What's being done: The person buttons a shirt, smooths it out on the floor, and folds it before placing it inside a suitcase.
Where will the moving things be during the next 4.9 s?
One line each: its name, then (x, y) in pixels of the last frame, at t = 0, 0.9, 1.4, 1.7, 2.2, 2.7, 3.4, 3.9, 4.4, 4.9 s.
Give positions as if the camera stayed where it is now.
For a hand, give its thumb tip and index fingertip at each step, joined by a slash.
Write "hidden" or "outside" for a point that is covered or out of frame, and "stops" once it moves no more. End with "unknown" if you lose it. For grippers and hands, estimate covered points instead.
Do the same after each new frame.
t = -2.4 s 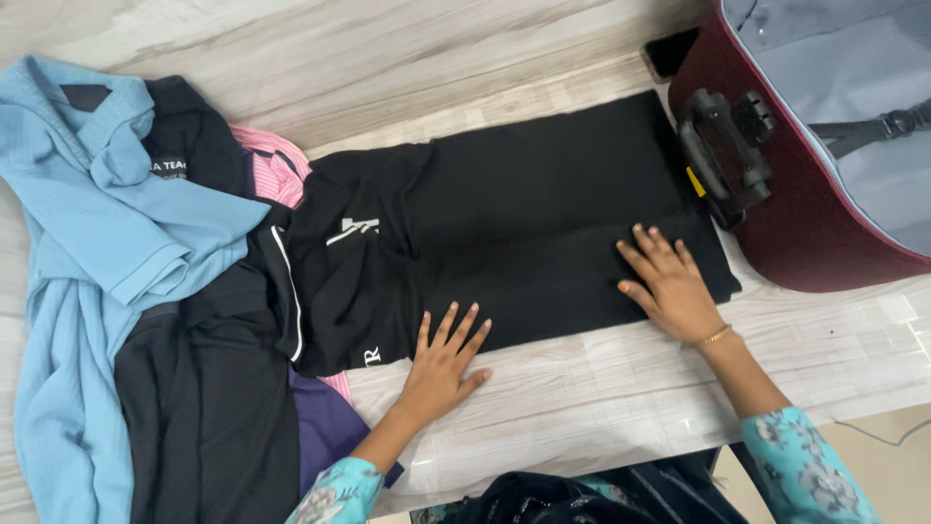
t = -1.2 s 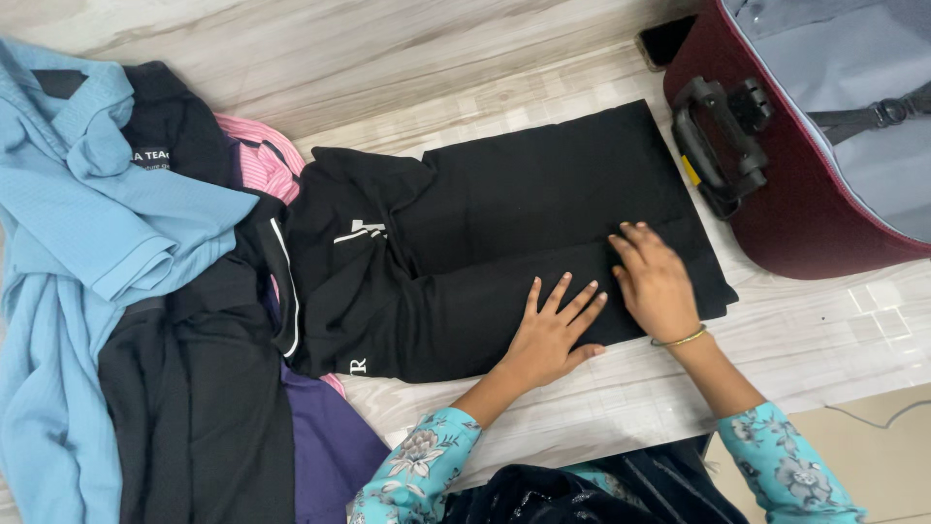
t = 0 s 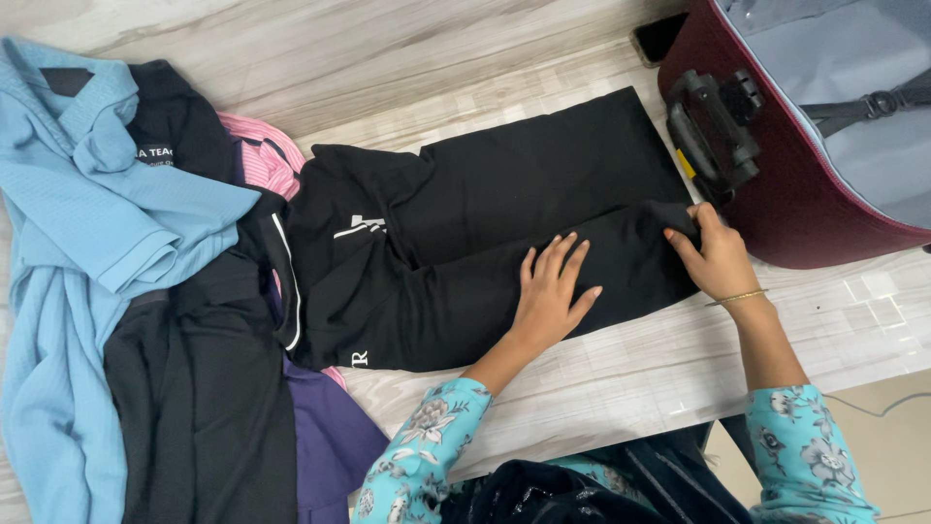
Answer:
black polo shirt with white trim and START print: (492, 240) (487, 248) (491, 249) (492, 250) (495, 251) (496, 248) (506, 249) (522, 249) (536, 249) (539, 243)
left hand: (603, 292)/(589, 244) (655, 234)/(678, 190) (620, 321)/(607, 254) (622, 328)/(610, 256) (609, 321)/(609, 255) (615, 315)/(599, 253) (474, 344)/(447, 301) (505, 370)/(477, 321) (427, 320)/(397, 309) (379, 262)/(379, 253)
right hand: (666, 234)/(682, 229) (691, 264)/(703, 231) (705, 278)/(689, 251) (718, 280)/(710, 245) (569, 336)/(585, 278) (597, 288)/(602, 248) (580, 281)/(600, 238) (535, 305)/(538, 259) (518, 285)/(517, 254) (457, 240)/(449, 226)

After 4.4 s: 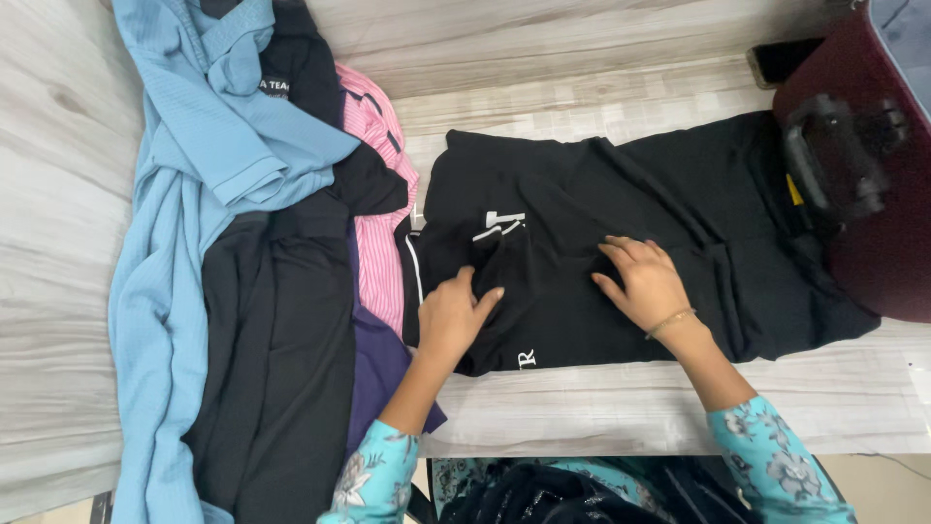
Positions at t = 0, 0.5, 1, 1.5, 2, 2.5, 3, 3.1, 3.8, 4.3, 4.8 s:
left hand: (502, 289)/(473, 272) (462, 224)/(464, 216) (511, 242)/(507, 213) (436, 343)/(420, 323) (422, 353)/(408, 342) (487, 349)/(488, 309) (445, 265)/(451, 250) (443, 266)/(449, 250) (464, 345)/(471, 309) (471, 317)/(449, 268) (486, 289)/(482, 282)
right hand: (598, 277)/(604, 246) (544, 220)/(539, 204) (531, 246)/(517, 215) (571, 220)/(566, 212) (502, 209)/(498, 200) (495, 244)/(477, 235) (527, 251)/(523, 239) (533, 240)/(532, 228) (546, 333)/(540, 322) (569, 342)/(560, 329) (551, 358)/(551, 349)

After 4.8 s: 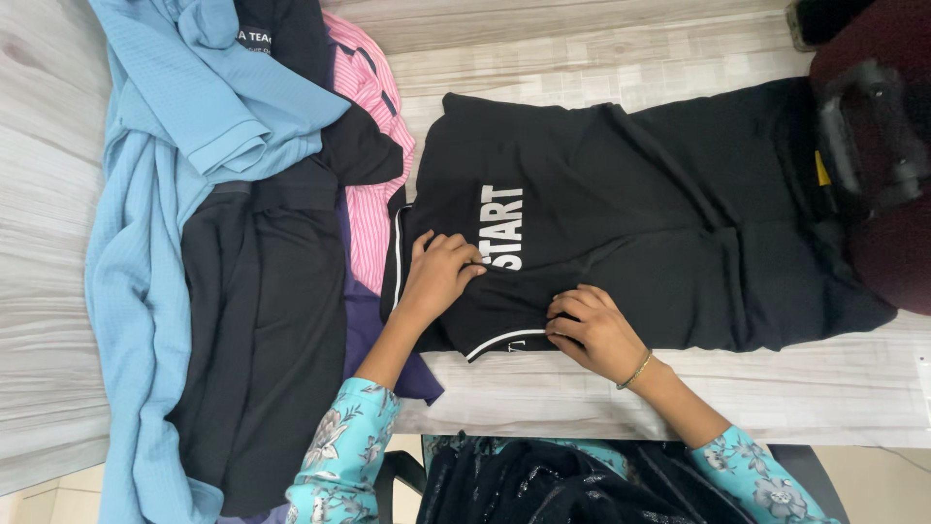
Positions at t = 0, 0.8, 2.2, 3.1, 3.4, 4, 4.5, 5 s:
black polo shirt with white trim and START print: (634, 226) (595, 218) (577, 294) (585, 314) (583, 320) (572, 319) (572, 255) (607, 288)
left hand: (483, 269)/(478, 262) (488, 278)/(473, 233) (540, 209)/(547, 162) (430, 276)/(433, 261) (432, 286)/(436, 276) (537, 331)/(537, 277) (547, 268)/(534, 222) (615, 305)/(617, 255)
right hand: (550, 341)/(550, 331) (689, 290)/(686, 280) (747, 209)/(731, 179) (814, 304)/(805, 283) (805, 342)/(791, 322) (634, 329)/(665, 274) (638, 242)/(658, 195) (636, 289)/(655, 244)

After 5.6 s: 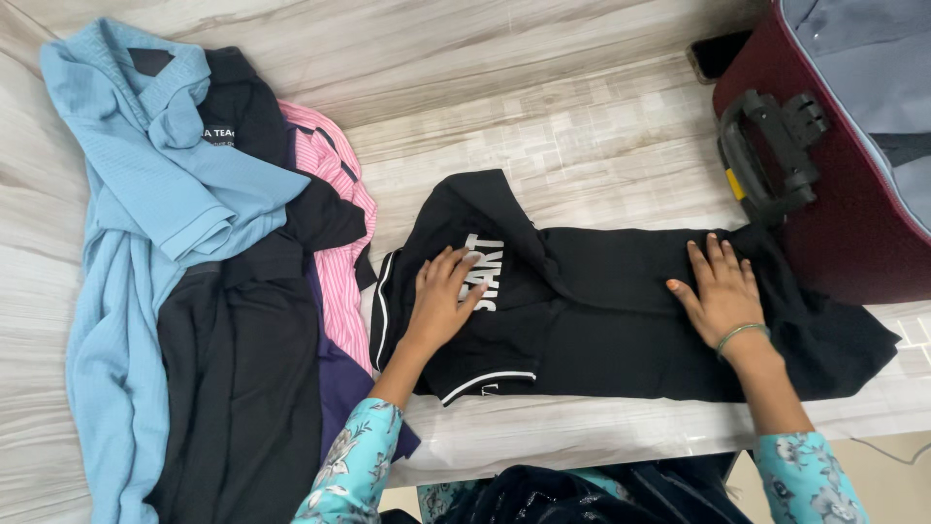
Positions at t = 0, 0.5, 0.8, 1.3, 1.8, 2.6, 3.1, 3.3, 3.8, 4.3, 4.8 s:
black polo shirt with white trim and START print: (611, 310) (640, 314) (658, 315) (654, 312) (643, 314) (636, 310) stops
left hand: (487, 286)/(479, 253) (531, 318)/(519, 277) (565, 319)/(551, 281) (486, 271)/(477, 240) (447, 265)/(448, 251) (412, 273)/(403, 266) (475, 298)/(485, 277) (487, 319)/(488, 283) (491, 329)/(500, 294) (471, 279)/(463, 272) (474, 277)/(468, 242)
right hand: (669, 280)/(693, 239) (609, 284)/(631, 239) (641, 281)/(657, 242) (556, 231)/(563, 219) (570, 335)/(551, 306) (548, 381)/(522, 345) (559, 360)/(532, 353) (565, 365)/(538, 358) (544, 295)/(552, 254) (557, 262)/(572, 245) (555, 275)/(553, 263)

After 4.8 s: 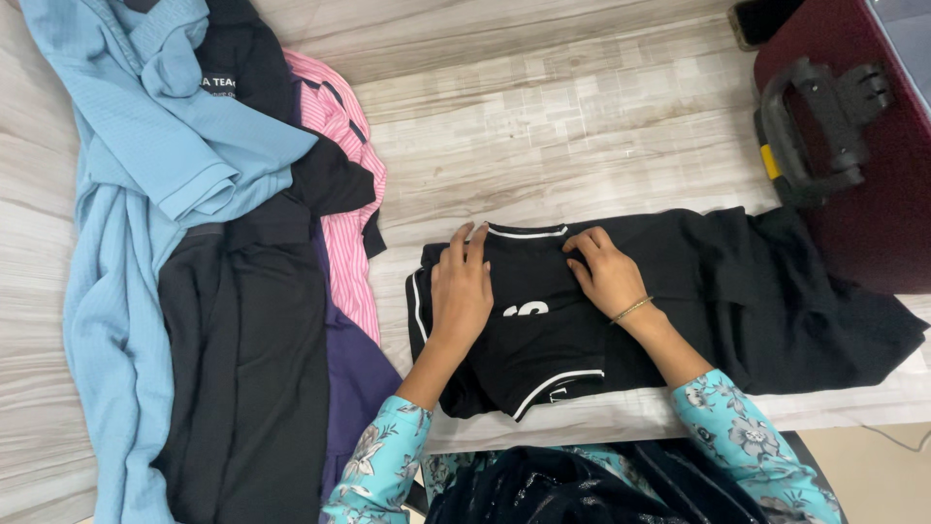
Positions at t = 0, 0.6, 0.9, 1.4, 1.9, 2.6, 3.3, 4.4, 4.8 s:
black polo shirt with white trim and START print: (655, 304) (656, 306) (651, 307) (640, 312) (651, 310) (603, 297) (584, 303) (541, 297) (542, 297)
left hand: (486, 262)/(482, 225) (439, 299)/(431, 301) (337, 320)/(333, 324) (115, 488)/outside (618, 338)/(594, 276) (507, 304)/(483, 259) (562, 307)/(542, 255) (508, 320)/(489, 275) (508, 318)/(490, 274)
right hand: (570, 262)/(569, 249) (571, 261)/(569, 251) (570, 261)/(569, 251) (568, 264)/(568, 252) (644, 278)/(652, 251) (626, 289)/(633, 267) (717, 299)/(729, 284) (699, 205)/(712, 179) (687, 264)/(736, 255)

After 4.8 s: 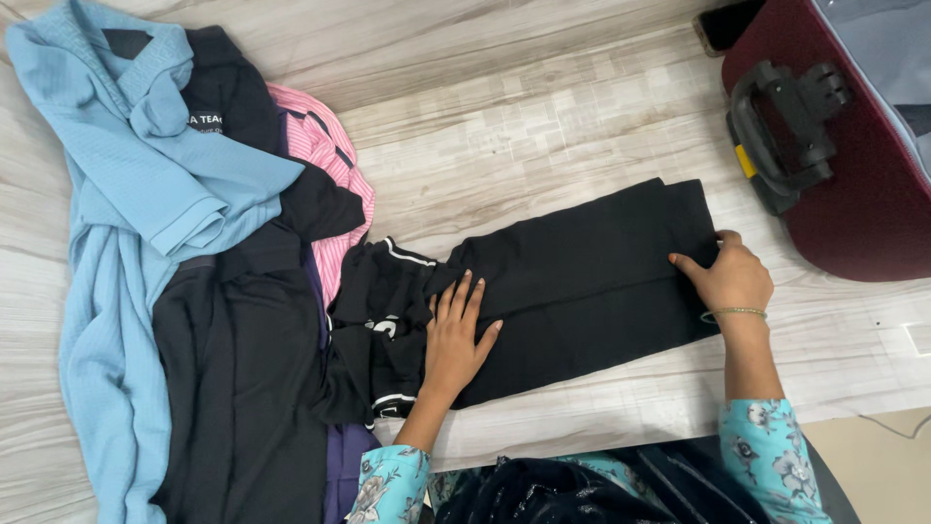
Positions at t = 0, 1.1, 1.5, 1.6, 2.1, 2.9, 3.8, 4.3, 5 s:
black polo shirt with white trim and START print: (532, 301) (493, 321) (492, 321) (493, 320) (489, 322) (533, 314) (534, 311) (535, 312) (547, 305)
left hand: (500, 323)/(480, 281) (534, 321)/(513, 278) (529, 323)/(507, 286) (527, 324)/(503, 282) (593, 357)/(588, 310) (624, 426)/(623, 363) (629, 239)/(618, 228) (667, 301)/(654, 249) (673, 300)/(654, 243)
right hand: (670, 262)/(718, 251) (580, 305)/(567, 271) (539, 322)/(534, 286) (538, 329)/(532, 293) (554, 282)/(557, 249) (699, 289)/(701, 269) (668, 278)/(682, 248) (683, 275)/(689, 241) (725, 303)/(725, 290)

